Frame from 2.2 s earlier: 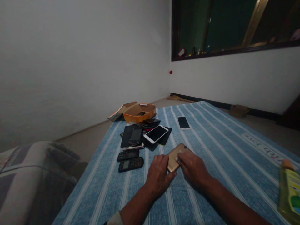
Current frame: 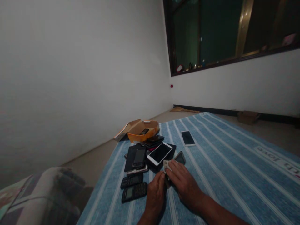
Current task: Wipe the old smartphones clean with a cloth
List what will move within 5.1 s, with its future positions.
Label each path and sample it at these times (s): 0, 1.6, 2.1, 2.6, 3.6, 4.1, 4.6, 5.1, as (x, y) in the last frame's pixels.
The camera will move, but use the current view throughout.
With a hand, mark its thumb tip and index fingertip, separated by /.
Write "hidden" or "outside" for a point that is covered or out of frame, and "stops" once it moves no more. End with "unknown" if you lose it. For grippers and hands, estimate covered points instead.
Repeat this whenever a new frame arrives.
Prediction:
gold smartphone: (176, 165) (179, 180) (180, 179) (181, 181) (182, 179) (181, 180) (182, 171) (181, 170)
small crumpled whitish cloth: (166, 165) (179, 165) (178, 172) (178, 170) (179, 174) (181, 172) (172, 180) (170, 179)
left hand: (165, 174)/(169, 174) (172, 177)/(171, 188) (181, 195)/(171, 177) (181, 199)/(173, 176) (181, 199)/(173, 175) (182, 199)/(173, 175) (176, 193)/(169, 173) (175, 192)/(169, 172)
right hand: (175, 180)/(164, 171) (183, 172)/(176, 166) (181, 179)/(174, 172) (181, 175)/(174, 170) (183, 184)/(175, 176) (187, 186)/(177, 179) (173, 192)/(167, 183) (169, 190)/(165, 183)

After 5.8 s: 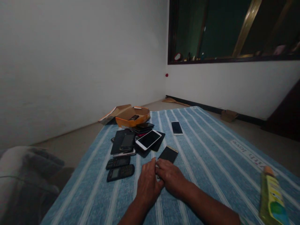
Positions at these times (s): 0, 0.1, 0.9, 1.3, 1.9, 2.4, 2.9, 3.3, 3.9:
gold smartphone: (166, 159) (167, 157) (165, 164) stops
small crumpled whitish cloth: (157, 166) (156, 163) (168, 151) (172, 154) (169, 153) (167, 153) (173, 157) (167, 153) (174, 156)
left hand: (159, 177)/(156, 159) (160, 177)/(157, 159) (164, 180)/(157, 159) (165, 180)/(158, 159) (165, 181)/(159, 160) (166, 181)/(160, 161) (166, 181)/(161, 161) (166, 181)/(161, 163) (166, 182)/(161, 164)
right hand: (156, 175)/(151, 169) (157, 171)/(152, 165) (170, 157)/(165, 152) (175, 162)/(170, 155) (171, 158)/(168, 155) (171, 157)/(166, 155) (176, 162)/(171, 157) (171, 157)/(166, 153) (177, 163)/(172, 158)

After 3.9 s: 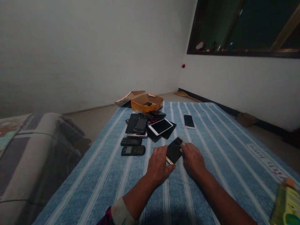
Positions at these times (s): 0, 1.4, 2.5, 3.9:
small crumpled whitish cloth: (182, 146) (175, 144) (182, 145) (172, 153)
right hand: (185, 152)/(180, 147) (176, 150)/(172, 143) (186, 150)/(182, 145) (177, 163)/(170, 156)

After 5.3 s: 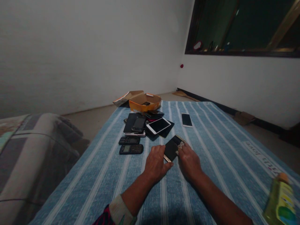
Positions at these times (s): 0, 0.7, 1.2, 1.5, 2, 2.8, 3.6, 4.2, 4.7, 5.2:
gold smartphone: (173, 148) (173, 148) (174, 146) (170, 150) (176, 143) (173, 150) (173, 147) (174, 144) stops
small crumpled whitish cloth: (180, 146) (180, 146) (170, 146) (173, 142) (167, 144) (171, 145) (170, 150) (169, 150) stops
right hand: (182, 151)/(178, 147) (181, 150)/(178, 146) (173, 152)/(168, 147) (173, 147)/(170, 142) (168, 151)/(164, 144) (175, 149)/(166, 146) (175, 150)/(168, 147) (172, 152)/(170, 152) (168, 152)/(168, 152) (169, 154)/(167, 157)

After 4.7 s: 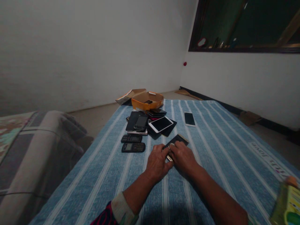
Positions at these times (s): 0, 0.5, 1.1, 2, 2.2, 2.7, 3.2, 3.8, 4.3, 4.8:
gold smartphone: (176, 142) (176, 143) (179, 142) (172, 150) (174, 148) (175, 145) (176, 145) (177, 144) (172, 149) (172, 148)
small crumpled whitish cloth: (171, 148) (169, 150) (166, 145) hidden hidden (172, 149) (165, 153) hidden hidden hidden
left hand: (171, 161)/(172, 150) (171, 160)/(170, 146) (169, 160)/(166, 139) (171, 162)/(166, 141) (171, 163)/(165, 141) (170, 162)/(165, 140) (166, 160)/(164, 139) stops
right hand: (170, 151)/(170, 151) (171, 153)/(169, 156) (165, 152)/(162, 152) (174, 144)/(171, 146) (180, 142)/(177, 143) (173, 152)/(170, 154) (166, 158)/(164, 161) (163, 153)/(160, 154) (170, 138)/(168, 141) (169, 140)/(167, 143)

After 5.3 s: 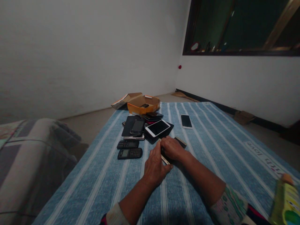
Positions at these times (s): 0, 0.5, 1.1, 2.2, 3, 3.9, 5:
small crumpled whitish cloth: hidden hidden (181, 140) (179, 150) (178, 151) (172, 160) hidden
left hand: (169, 165)/(161, 140) (170, 166)/(162, 143) (170, 166)/(163, 144) (171, 165)/(165, 147) (171, 164)/(167, 147) (168, 164)/(166, 148) (166, 167)/(164, 149)
right hand: (162, 147)/(161, 149) (180, 137)/(178, 138) (183, 140)/(180, 142) (183, 152)/(176, 151) (182, 152)/(176, 152) (175, 160)/(170, 161) (171, 164)/(165, 164)

